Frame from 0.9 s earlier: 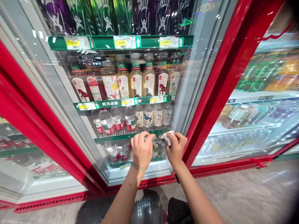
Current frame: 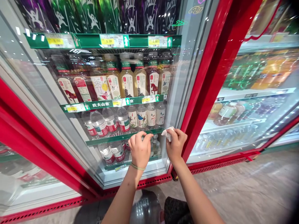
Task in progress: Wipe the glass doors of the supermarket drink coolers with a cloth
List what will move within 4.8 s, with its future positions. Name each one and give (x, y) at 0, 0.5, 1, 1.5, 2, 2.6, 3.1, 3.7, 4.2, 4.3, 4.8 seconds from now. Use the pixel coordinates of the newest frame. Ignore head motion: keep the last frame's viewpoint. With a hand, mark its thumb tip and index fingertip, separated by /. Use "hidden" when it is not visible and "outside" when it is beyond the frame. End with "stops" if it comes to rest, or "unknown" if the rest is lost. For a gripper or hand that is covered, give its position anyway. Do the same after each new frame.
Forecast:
crumpled white cloth: (167, 133) (171, 136) (164, 135) (171, 133) (169, 139) (171, 139) (167, 142) (164, 141) (155, 146) (153, 142) (152, 144)
left hand: (147, 138)/(152, 135) (147, 138)/(152, 135) (148, 138)/(152, 135) (147, 139)/(151, 136) (147, 139)/(151, 136) (149, 145)/(153, 143) (149, 145)/(153, 143) (144, 146)/(148, 144) (140, 146)/(145, 144) (139, 146)/(144, 144) (135, 147)/(139, 144)
right hand: (167, 137)/(166, 132) (172, 137)/(170, 131) (167, 138)/(165, 133) (169, 136)/(169, 131) (168, 140)/(168, 135) (170, 144)/(169, 138) (169, 143)/(167, 139) (163, 143)/(161, 139) (159, 144)/(155, 141) (157, 144)/(153, 140) (154, 145)/(149, 142)

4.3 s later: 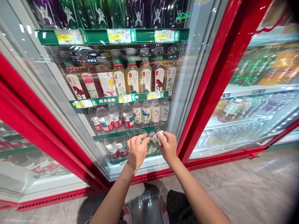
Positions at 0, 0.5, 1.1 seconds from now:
left hand: (145, 141)/(149, 138) (141, 141)/(144, 139) (139, 141)/(142, 139)

